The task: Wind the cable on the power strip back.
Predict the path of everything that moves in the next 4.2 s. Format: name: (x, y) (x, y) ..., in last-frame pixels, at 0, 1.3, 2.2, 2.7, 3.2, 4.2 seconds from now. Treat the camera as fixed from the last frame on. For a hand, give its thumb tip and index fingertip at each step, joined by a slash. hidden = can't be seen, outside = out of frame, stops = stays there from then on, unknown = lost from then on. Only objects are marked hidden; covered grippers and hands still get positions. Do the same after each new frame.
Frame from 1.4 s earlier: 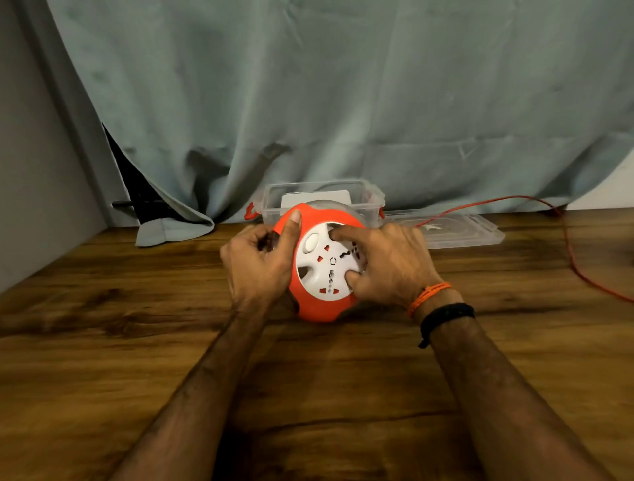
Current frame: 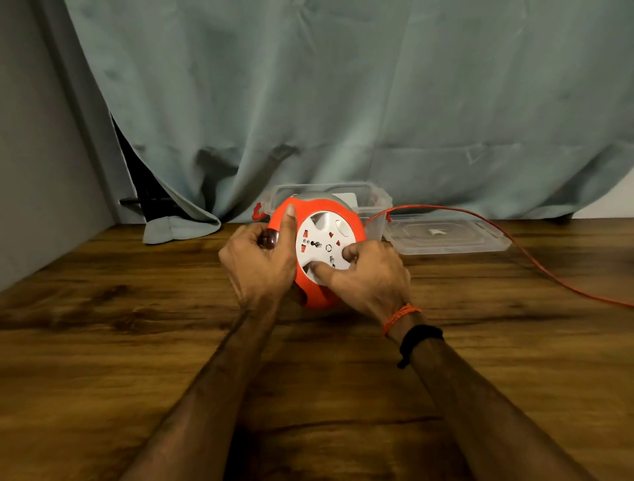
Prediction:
orange and white extension cord reel: (319, 251) (322, 251) (328, 263) (325, 252) stops
left hand: (285, 204)/(285, 226) (281, 205)/(285, 232) (301, 211)/(295, 244) (284, 204)/(290, 234) (289, 206)/(286, 238) (284, 210)/(289, 237)
right hand: (309, 258)/(338, 254) (312, 258)/(347, 258) (347, 271)/(330, 228) (309, 262)/(353, 262) (356, 265)/(332, 225) (307, 248)/(353, 270)

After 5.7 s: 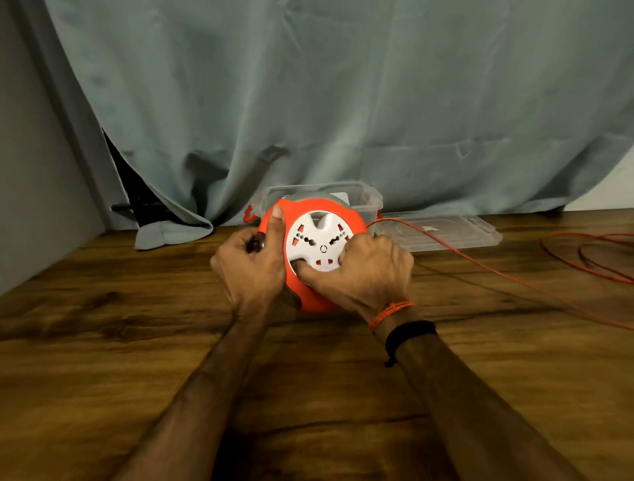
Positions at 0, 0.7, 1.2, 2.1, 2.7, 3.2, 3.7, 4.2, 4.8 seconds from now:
orange and white extension cord reel: (315, 252) (313, 259) (317, 264) (313, 257) (319, 265) (313, 256) (311, 257) (319, 265) (313, 256)
left hand: (271, 207)/(278, 237) (276, 206)/(276, 241) (287, 211)/(286, 241) (274, 208)/(277, 239) (291, 212)/(291, 235) (274, 208)/(280, 234) (272, 206)/(275, 239) (292, 212)/(291, 238) (274, 208)/(278, 240)
right hand: (294, 257)/(346, 260) (339, 271)/(319, 223) (334, 274)/(321, 228) (330, 266)/(337, 242) (335, 275)/(323, 228) (291, 258)/(340, 259) (330, 265)/(331, 234) (338, 277)/(326, 231) (295, 263)/(340, 261)

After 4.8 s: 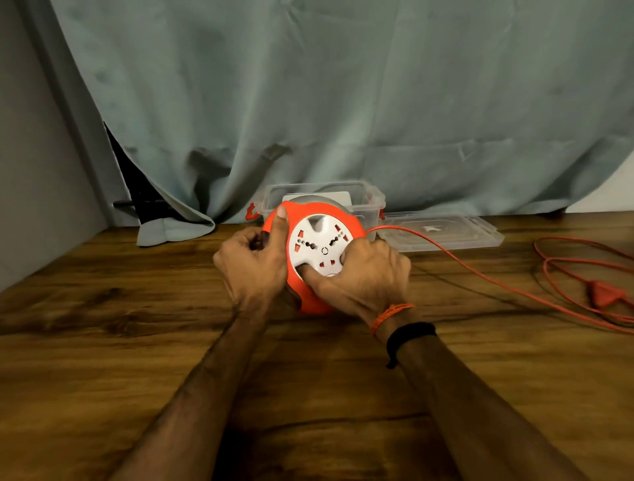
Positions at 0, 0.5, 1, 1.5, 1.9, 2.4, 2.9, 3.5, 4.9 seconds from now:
left hand: (279, 206)/(282, 239) (276, 206)/(276, 243) (298, 210)/(290, 247) (276, 204)/(282, 240) (279, 206)/(282, 237) (295, 211)/(294, 244) (281, 205)/(286, 241) (285, 206)/(285, 237) (284, 203)/(280, 239)
right hand: (299, 262)/(344, 260) (335, 262)/(336, 241) (343, 274)/(322, 231) (300, 260)/(350, 262) (336, 257)/(337, 238) (347, 274)/(324, 231) (303, 260)/(352, 261) (349, 267)/(326, 225) (349, 266)/(328, 222)

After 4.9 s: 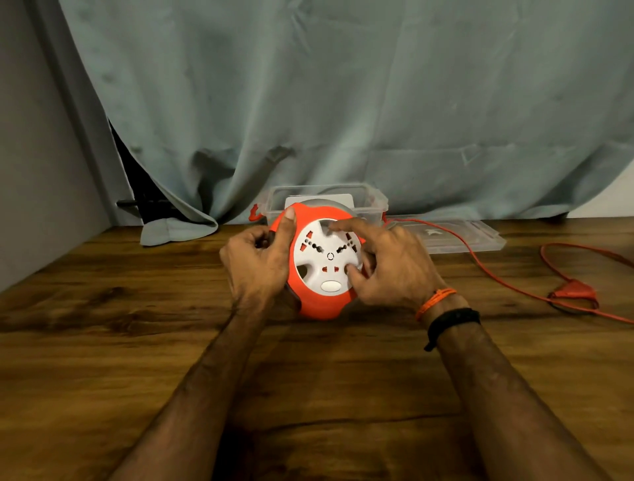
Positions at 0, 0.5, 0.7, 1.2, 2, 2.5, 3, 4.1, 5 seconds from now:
left hand: (289, 204)/(283, 240) (298, 209)/(296, 242) (285, 204)/(287, 245) (277, 204)/(282, 239) (300, 210)/(296, 244) (283, 206)/(287, 240) (285, 205)/(283, 241) (282, 202)/(286, 239) (306, 210)/(291, 252)
right hand: (352, 267)/(332, 224) (339, 280)/(338, 233) (310, 265)/(364, 264) (337, 255)/(350, 248) (349, 270)/(328, 230) (307, 264)/(353, 258) (351, 265)/(337, 229) (311, 265)/(355, 258) (358, 270)/(330, 234)

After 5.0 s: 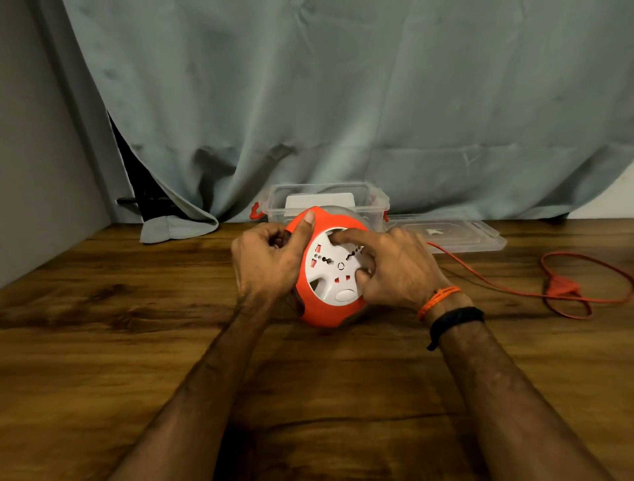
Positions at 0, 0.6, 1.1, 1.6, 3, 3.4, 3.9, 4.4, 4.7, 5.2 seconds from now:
orange and white extension cord reel: (330, 266) (325, 255) (326, 259) (329, 266) (327, 264) (329, 266) (323, 252) (321, 258) (330, 266) (326, 254)
left hand: (308, 208)/(293, 250) (285, 202)/(287, 240) (295, 205)/(295, 235) (303, 208)/(303, 234) (299, 208)/(298, 236) (304, 209)/(301, 238) (285, 199)/(287, 236) (288, 204)/(285, 238) (306, 210)/(297, 249) (289, 202)/(289, 241)
right hand: (360, 269)/(332, 232) (307, 265)/(358, 261) (352, 265)/(335, 228) (352, 273)/(331, 230) (353, 271)/(329, 228) (348, 274)/(332, 230) (309, 262)/(355, 257) (351, 264)/(338, 231) (358, 270)/(331, 231) (321, 274)/(357, 251)

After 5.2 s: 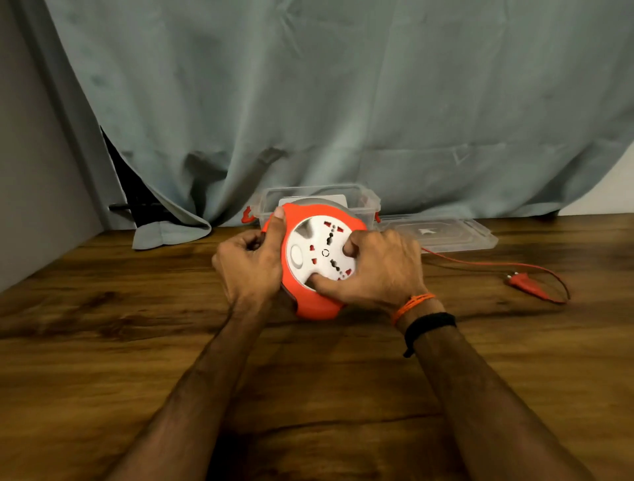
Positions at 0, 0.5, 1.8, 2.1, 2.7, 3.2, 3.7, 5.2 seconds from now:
orange and white extension cord reel: (316, 258) (311, 261) (317, 257) (312, 257) (321, 274) (324, 272) (321, 261) (321, 275)
left hand: (277, 207)/(279, 245) (272, 208)/(276, 241) (279, 206)/(281, 241) (271, 207)/(275, 241) (295, 218)/(294, 245) (298, 215)/(293, 245) (285, 207)/(285, 245) (299, 214)/(286, 252)
right hand: (311, 277)/(347, 254) (320, 261)/(346, 261) (303, 274)/(351, 265) (334, 258)/(346, 246) (350, 282)/(319, 241) (340, 292)/(339, 252) (318, 281)/(349, 261) (338, 267)/(315, 246)

